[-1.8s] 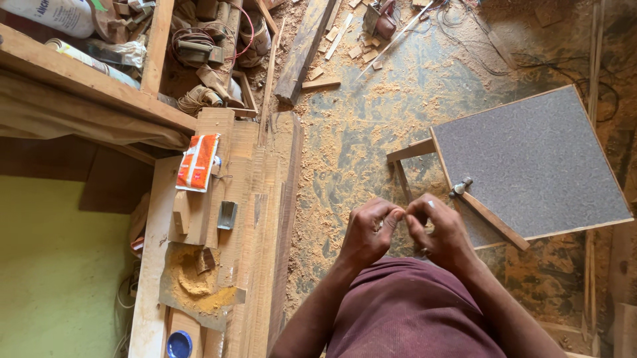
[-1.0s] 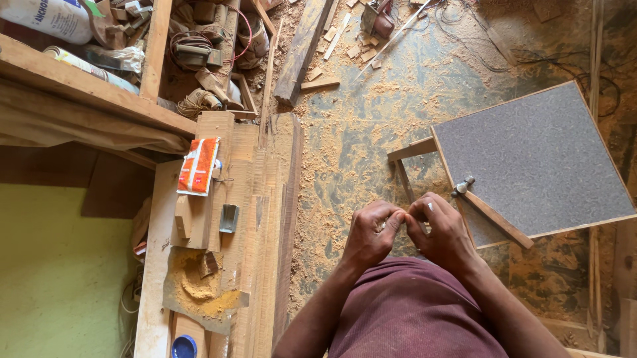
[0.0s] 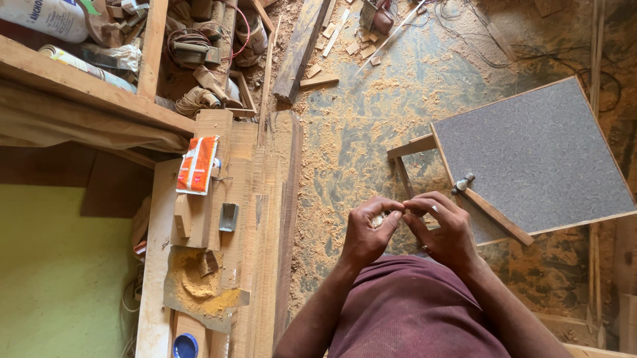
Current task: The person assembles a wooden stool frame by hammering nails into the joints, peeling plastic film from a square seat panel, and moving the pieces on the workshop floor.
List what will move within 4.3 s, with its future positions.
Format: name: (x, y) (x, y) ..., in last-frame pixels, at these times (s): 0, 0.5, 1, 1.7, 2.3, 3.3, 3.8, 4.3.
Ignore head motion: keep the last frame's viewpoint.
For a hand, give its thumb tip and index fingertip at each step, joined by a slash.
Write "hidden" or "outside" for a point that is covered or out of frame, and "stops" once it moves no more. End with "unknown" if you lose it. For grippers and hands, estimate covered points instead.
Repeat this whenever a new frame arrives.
small crumpled white wad: (378, 220) (391, 227) (387, 227) (389, 229) (387, 228) (389, 225) (408, 241) (407, 238)
left hand: (398, 212)/(402, 210) (401, 216)/(409, 211) (405, 221)/(410, 215) (407, 226)/(415, 209) (405, 225)/(410, 206) (407, 223)/(405, 195) (424, 245)/(418, 197) (425, 243)/(423, 226)
right hand: (405, 216)/(407, 205) (407, 214)/(412, 207) (414, 205)/(416, 205) (413, 208)/(413, 209) (407, 211)/(411, 207) (412, 198)/(412, 191) (424, 192)/(418, 189) (416, 194)/(410, 184)

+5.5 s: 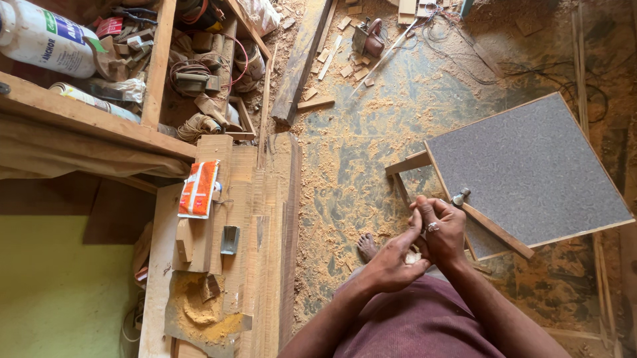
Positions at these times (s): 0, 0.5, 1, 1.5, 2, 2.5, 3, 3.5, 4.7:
wooden stool with grey square seat: (525, 176) (525, 176) (525, 176) (525, 176) (525, 176) (525, 176) (525, 176) (525, 176) (519, 156)
hammer with wooden handle: (490, 223) (490, 223) (491, 211) (446, 194) (271, 241) (120, 294) (146, 298) (153, 346) (161, 347)
small crumpled white wad: (412, 257) (400, 241) (397, 199) (314, 208) (233, 241) stops
left hand: (427, 262)/(424, 225) (414, 247)/(402, 203) (395, 202)/(399, 193) (317, 223)/(310, 217) (287, 229)/(290, 226) (166, 300)/(167, 297) (179, 311)/(180, 310) (201, 327)/(201, 329) (433, 120)/(433, 97)
right hand: (421, 200)/(412, 205) (416, 195)/(411, 196) (488, 209)/(502, 205) (451, 206)/(464, 202) (310, 230)/(306, 223) (398, 225)/(400, 215) (380, 236)/(384, 231) (449, 238)/(453, 233) (493, 277)/(493, 278)

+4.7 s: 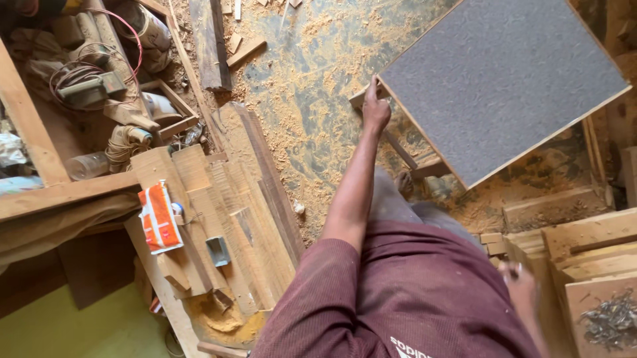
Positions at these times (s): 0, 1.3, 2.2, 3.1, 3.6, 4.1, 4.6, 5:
wooden stool with grey square seat: (501, 85) (502, 92) (502, 80) (502, 130) (526, 141) (456, 184) (415, 187) (418, 189)
left hand: (380, 107)/(371, 77) (497, 32)/(480, 22) outside (550, 159)/(515, 179) (524, 167)/(489, 190) (441, 220)/(426, 233) (427, 237)/(428, 252) (428, 239)/(424, 257)
right hand: (500, 262)/(500, 260) (590, 120)/(569, 127) outside (621, 64)/(595, 66) (629, 82)/(615, 87) (513, 151)/(518, 147) (422, 164)/(434, 159) (420, 163)/(431, 156)

